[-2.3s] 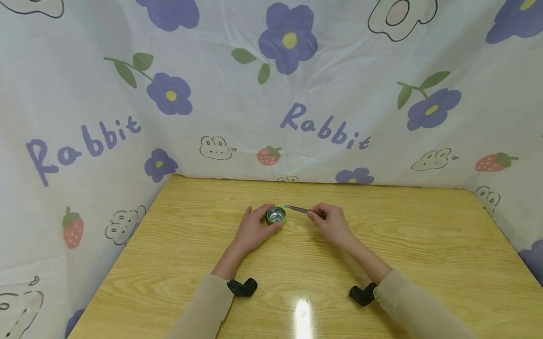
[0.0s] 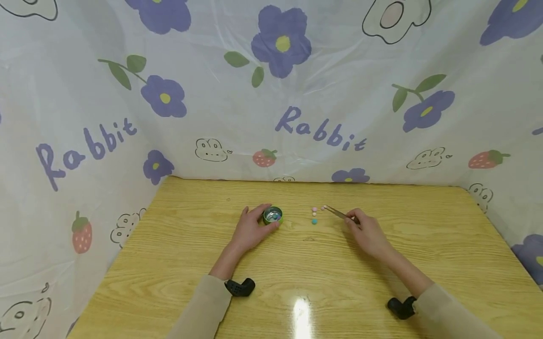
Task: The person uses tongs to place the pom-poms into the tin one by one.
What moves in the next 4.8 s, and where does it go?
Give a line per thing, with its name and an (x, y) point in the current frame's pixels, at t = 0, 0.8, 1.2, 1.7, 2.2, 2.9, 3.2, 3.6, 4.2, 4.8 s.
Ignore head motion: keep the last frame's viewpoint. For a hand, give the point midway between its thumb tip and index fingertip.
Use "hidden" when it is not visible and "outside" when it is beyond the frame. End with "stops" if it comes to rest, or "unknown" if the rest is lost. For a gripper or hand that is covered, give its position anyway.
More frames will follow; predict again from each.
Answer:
metal tweezers: (341, 215) (343, 213) (342, 212) (342, 213) (342, 214) (344, 214) (343, 213) (339, 213) (332, 213) (323, 211)
small cream pom-pom: (326, 205) (326, 205) (326, 205) (326, 205) (326, 206) (328, 205) (327, 205) (322, 203) (316, 203) (307, 202)
right hand: (336, 217) (337, 215) (336, 216) (335, 215) (334, 216) (336, 215) (335, 215) (332, 214) (326, 215) (319, 216)

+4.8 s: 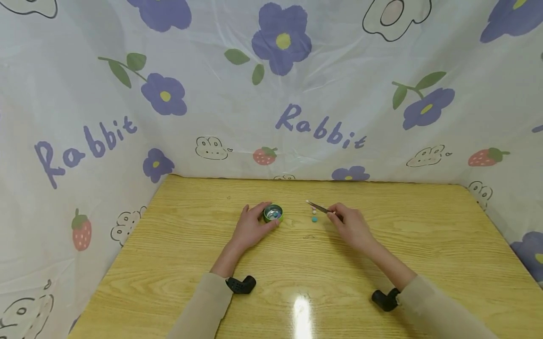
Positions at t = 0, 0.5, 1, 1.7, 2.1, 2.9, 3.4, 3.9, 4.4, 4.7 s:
metal tweezers: (323, 209) (316, 210) (306, 213) (294, 215) (293, 214) (299, 217) (319, 211) (338, 212) (349, 208) (347, 209)
small cream pom-pom: (307, 201) (299, 201) (289, 204) (275, 208) (275, 207) hidden hidden hidden hidden hidden
right hand: (319, 214) (310, 214) (301, 216) (289, 218) (288, 218) (293, 219) (311, 214) (331, 213) (343, 209) (344, 210)

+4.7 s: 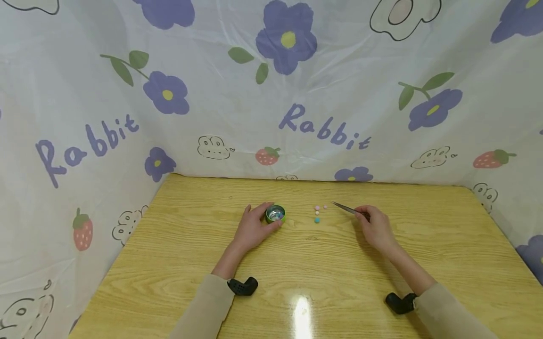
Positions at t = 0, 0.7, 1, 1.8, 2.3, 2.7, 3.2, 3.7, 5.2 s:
metal tweezers: (350, 210) (346, 212) (345, 212) (345, 212) (342, 212) (335, 211) (327, 210) (316, 210) (302, 215)
small pink pom-pom: (326, 207) (326, 207) (326, 207) (326, 208) (324, 206) (316, 207) (307, 205) (295, 206) (282, 212)
right hand: (347, 211) (343, 213) (342, 213) (342, 214) (340, 213) (332, 213) (324, 211) (314, 212) (298, 216)

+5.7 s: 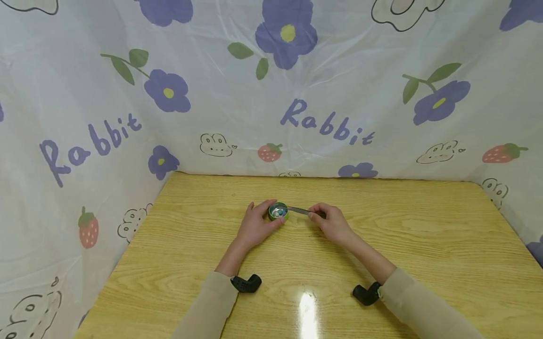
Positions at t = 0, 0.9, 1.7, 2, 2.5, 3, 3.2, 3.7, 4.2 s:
metal tweezers: (305, 211) (326, 204) (341, 204) stops
right hand: (301, 213) (320, 205) (334, 205) (335, 207) stops

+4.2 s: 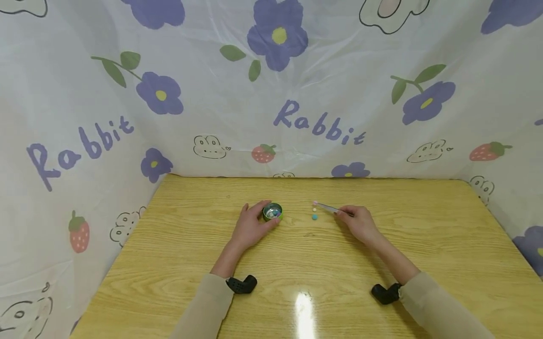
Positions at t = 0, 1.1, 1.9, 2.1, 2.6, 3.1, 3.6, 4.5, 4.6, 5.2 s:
metal tweezers: (333, 209) (327, 208) (320, 209) (319, 208) (311, 208) (299, 212) (298, 211) (310, 213) (314, 212) (330, 212)
larger pink pom-pom: (315, 202) (308, 201) (301, 202) (299, 201) (291, 202) (278, 208) (277, 209) hidden hidden hidden
right hand: (328, 212) (320, 210) (315, 211) (313, 210) (305, 212) (294, 214) (292, 215) (303, 214) (307, 213) (324, 216)

